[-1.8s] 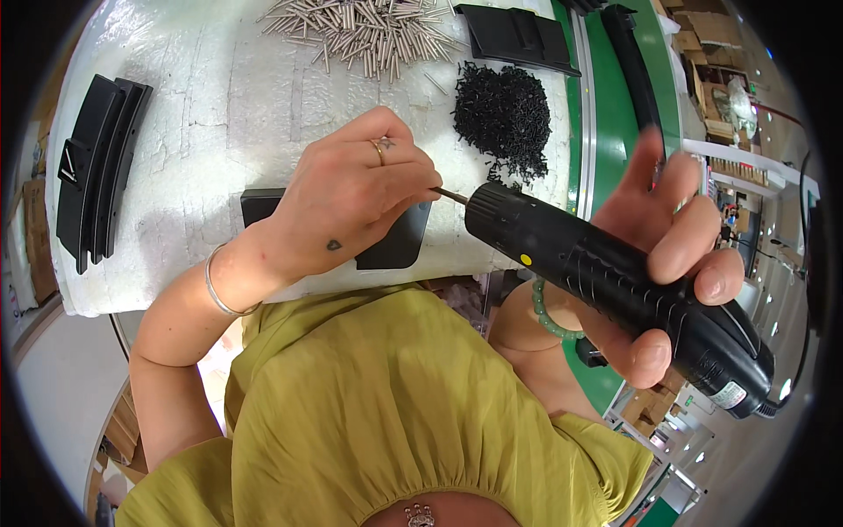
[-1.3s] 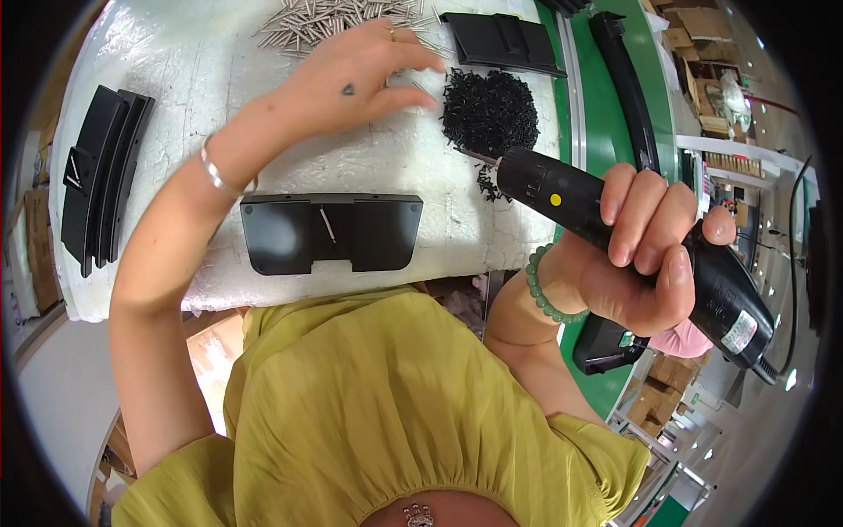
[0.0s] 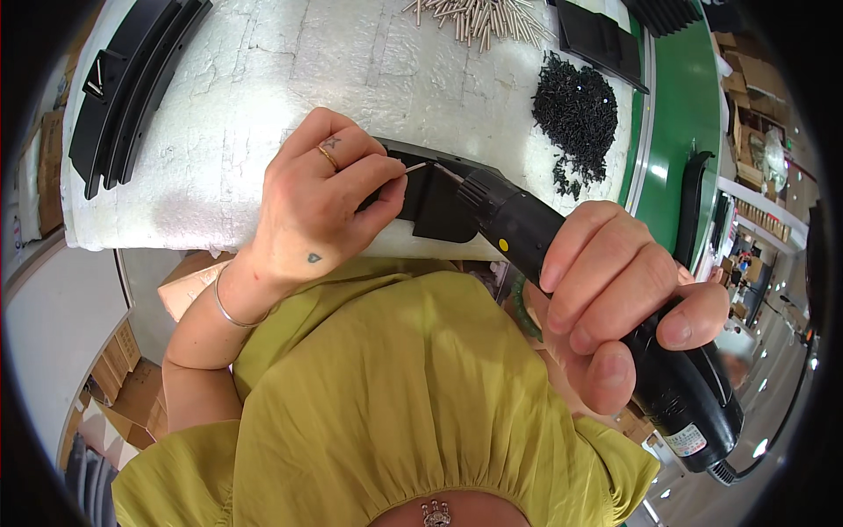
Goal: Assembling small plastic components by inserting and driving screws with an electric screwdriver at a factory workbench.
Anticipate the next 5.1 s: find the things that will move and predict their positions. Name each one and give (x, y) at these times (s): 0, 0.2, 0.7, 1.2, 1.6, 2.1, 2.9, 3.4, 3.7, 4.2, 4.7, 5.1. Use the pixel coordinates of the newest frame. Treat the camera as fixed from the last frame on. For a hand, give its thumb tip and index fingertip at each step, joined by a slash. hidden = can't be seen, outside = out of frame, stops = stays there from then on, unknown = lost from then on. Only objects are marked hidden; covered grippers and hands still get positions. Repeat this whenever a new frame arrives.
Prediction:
black electric screwdriver: (606, 303) (602, 302) (587, 307) (554, 320) (543, 309) (593, 308) (685, 250) (663, 238) (665, 234) (676, 266) (655, 396) (661, 373)
black plastic panel: (408, 191) (406, 191) (410, 192) (411, 188) (411, 184) (412, 189) (104, 86) (111, 64) (114, 55) hidden hidden hidden
stack of black plastic panels: (125, 86) (125, 86) (125, 86) (125, 86) (125, 86) (125, 86) (125, 86) (125, 86) (141, 60) (133, 20) (673, 265) (670, 296)
left hand: (386, 177)/(394, 168) (388, 176)/(393, 167) (390, 173)/(393, 169) (390, 176)/(395, 172) (398, 183)/(393, 184) (398, 192)/(397, 180) unknown
right hand: (601, 377)/(684, 338) (598, 377)/(684, 342) (564, 376)/(661, 350) (485, 410)/(591, 379) (461, 395)/(570, 359) (566, 403)/(667, 364) (714, 266)/(737, 243) (696, 254)/(711, 230) (694, 251)/(714, 218) (691, 278)/(714, 248) (640, 410)/(668, 391) (653, 376)/(672, 361)

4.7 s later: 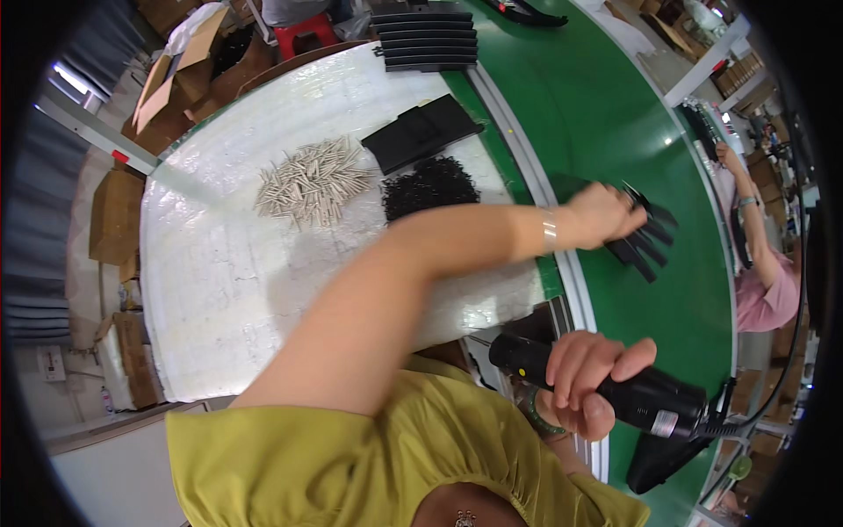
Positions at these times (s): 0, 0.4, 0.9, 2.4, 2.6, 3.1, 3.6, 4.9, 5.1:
black electric screwdriver: (606, 382) (620, 352) (589, 336) (555, 250) (553, 250) (554, 226) (559, 232) (512, 271) (493, 280)
stack of black plastic panels: (641, 233) (624, 383) stops
black plastic panel: (420, 132) (420, 132) (424, 91) (348, 315) stops
left hand: (601, 232)/(627, 214) (550, 187)/(566, 142) (426, 105)/(422, 69) (423, 324)/(433, 259) (434, 318)/(449, 264) (439, 302)/(448, 264) (442, 272)/(449, 243) (439, 270)/(428, 254) (424, 271)/(420, 255)
right hand: (589, 405)/(628, 366) (602, 362)/(633, 331) (572, 337)/(608, 303) (558, 241)/(578, 194) (555, 242)/(575, 195) (548, 212)/(566, 173) (565, 219)/(581, 172) (557, 300)/(573, 240) (526, 307)/(540, 246)

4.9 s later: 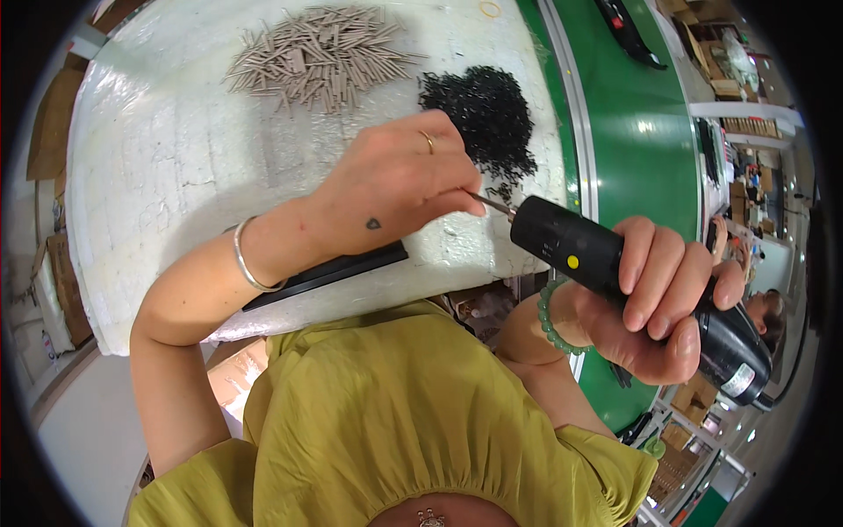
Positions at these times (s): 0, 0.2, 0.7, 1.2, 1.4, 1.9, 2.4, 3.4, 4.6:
black electric screwdriver: (639, 283) (625, 293) (635, 285) (633, 280) (633, 282) (399, 263) (314, 265) (205, 300) (615, 192)
black plastic panel: (320, 257) (320, 257) (320, 257) (320, 257) (320, 257) (326, 240) (321, 246) (324, 244) (311, 248)
left hand: (474, 212)/(468, 189) (450, 207)/(453, 186) (340, 89)/(344, 89) (352, 87)/(356, 85) (351, 84)/(354, 82) (275, 232)/(271, 223) (278, 233)/(272, 233) (302, 245)/(286, 255) (376, 191)/(374, 169)
right hand: (687, 343)/(732, 301) (659, 343)/(712, 297) (665, 321)/(708, 273) (660, 300)/(708, 251) (664, 303)/(706, 252) (469, 322)/(478, 192) (381, 328)/(281, 202) (232, 334)/(180, 273) (663, 186)/(680, 116)

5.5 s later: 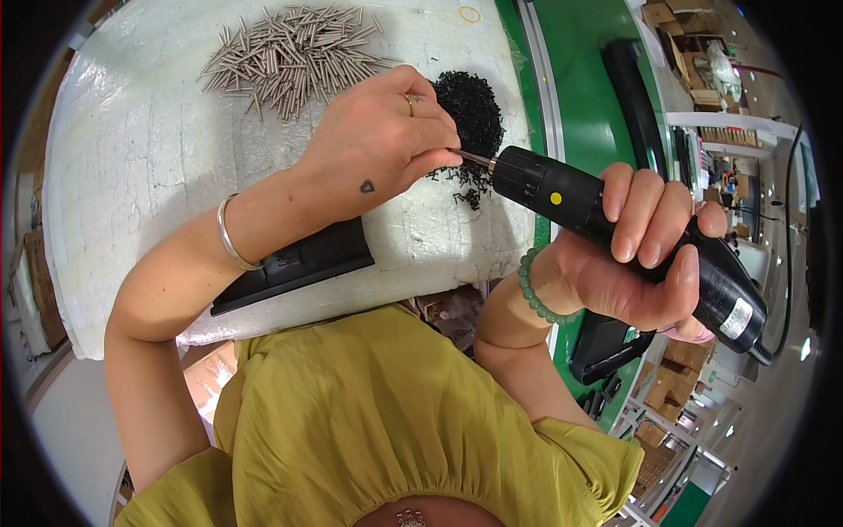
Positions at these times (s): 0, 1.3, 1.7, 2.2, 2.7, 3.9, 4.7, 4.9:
black electric screwdriver: (630, 227) (626, 266) (488, 267) (384, 281) (356, 272) (215, 310) (571, 175) (580, 172)
black plastic panel: (290, 261) (290, 261) (290, 261) (279, 253) (281, 253) (287, 257) (286, 254) (295, 320)
small metal pin: hidden hidden (254, 203) (276, 217) (278, 215) (289, 218) hidden hidden
left hand: (452, 161)/(449, 144) (333, 98)/(334, 88) (257, 210)/(253, 196) (263, 233)/(260, 224) (266, 239)/(263, 226) (283, 247)/(277, 242) (288, 299)/(290, 222) (287, 358)/(290, 281)
right hand: (691, 274)/(719, 224) (673, 320)/(717, 271) (575, 366)/(638, 271) (444, 384)/(476, 268) (413, 369)/(421, 241) (230, 345)/(205, 287) (588, 150)/(621, 69) (565, 144)/(598, 86)

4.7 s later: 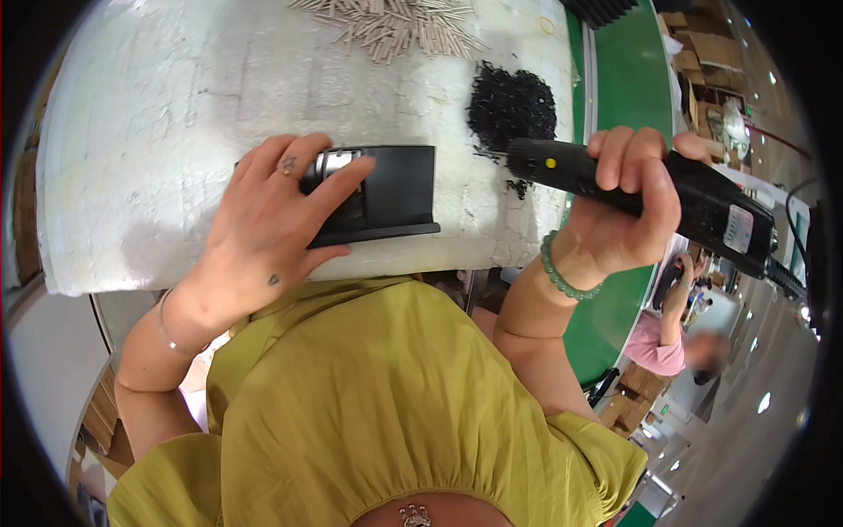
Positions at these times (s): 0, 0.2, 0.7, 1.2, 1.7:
black electric screwdriver: (641, 188) (642, 188) (645, 197) (681, 222) (680, 246)
black plastic panel: (349, 195) (353, 265) (351, 207) stops
left hand: (327, 246)/(366, 163) (328, 307)/(348, 223) (373, 153)/(396, 123) (513, 139)/(514, 123) (534, 156)/(539, 125)
right hand: (660, 175)/(691, 129) (639, 166)/(667, 133) (647, 174)/(671, 146) (702, 222)/(727, 199) (713, 274)/(750, 251)

